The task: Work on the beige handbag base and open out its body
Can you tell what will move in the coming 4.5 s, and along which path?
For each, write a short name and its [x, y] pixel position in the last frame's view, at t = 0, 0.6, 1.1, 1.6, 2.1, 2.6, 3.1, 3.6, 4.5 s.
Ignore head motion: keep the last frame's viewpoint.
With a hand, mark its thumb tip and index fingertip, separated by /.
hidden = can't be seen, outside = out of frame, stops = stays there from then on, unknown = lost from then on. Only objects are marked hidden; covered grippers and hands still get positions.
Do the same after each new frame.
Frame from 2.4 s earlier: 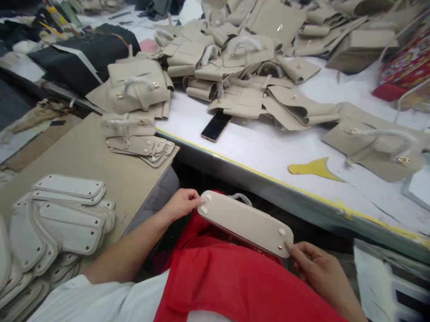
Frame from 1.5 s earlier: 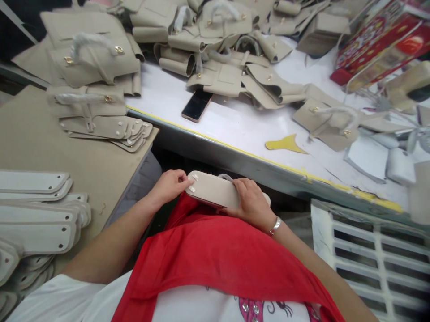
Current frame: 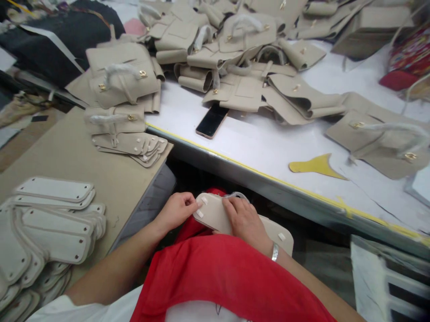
left hand: [201, 203]/[194, 210] [198, 204]/[192, 209] [197, 206]/[191, 210] [196, 206]/[191, 204] [195, 200]/[190, 208] [201, 203]/[187, 211] [203, 203]/[201, 195] [211, 206]/[221, 202] [208, 208]/[220, 203]
right hand: [217, 225]/[223, 200] [197, 217]/[204, 195] [196, 218]/[204, 197] [197, 218]/[206, 196] [198, 222]/[205, 195] [198, 219]/[207, 194] [235, 237]/[240, 208] [237, 238]/[243, 212] [232, 243]/[240, 212]

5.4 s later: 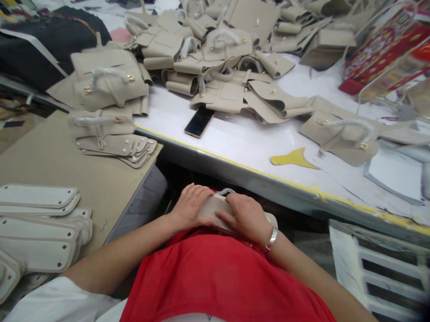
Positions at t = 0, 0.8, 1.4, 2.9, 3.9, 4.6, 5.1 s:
left hand: [216, 225]/[213, 196] [216, 209]/[211, 183] [217, 222]/[215, 194] [222, 223]/[221, 195] [230, 215]/[235, 200] [246, 220]/[252, 208] [274, 246]/[273, 215]
right hand: [218, 212]/[226, 206] [234, 210]/[244, 216] [234, 206]/[243, 213] [236, 206]/[243, 212] [250, 215]/[256, 216] [280, 228]/[282, 241] [279, 230]/[286, 243]

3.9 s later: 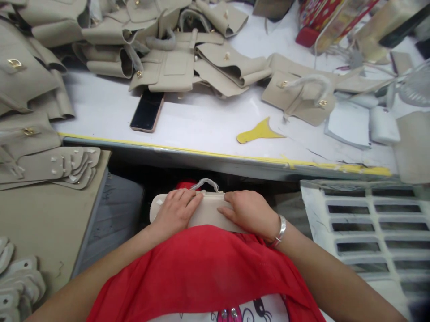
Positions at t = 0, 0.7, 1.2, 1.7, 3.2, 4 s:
beige handbag with oval studded base: [205, 212] [202, 214] [204, 216] [203, 219] [200, 219] [199, 219]
left hand: [201, 213]/[204, 196] [218, 214]/[223, 199] [249, 232]/[245, 200] [246, 235]/[245, 204] [155, 209]/[160, 202] [157, 214]/[161, 199]
right hand: [220, 208]/[229, 205] [251, 214]/[256, 224] [251, 215]/[260, 225] [250, 217]/[257, 228] [230, 213]/[231, 201] [225, 221]/[231, 205]

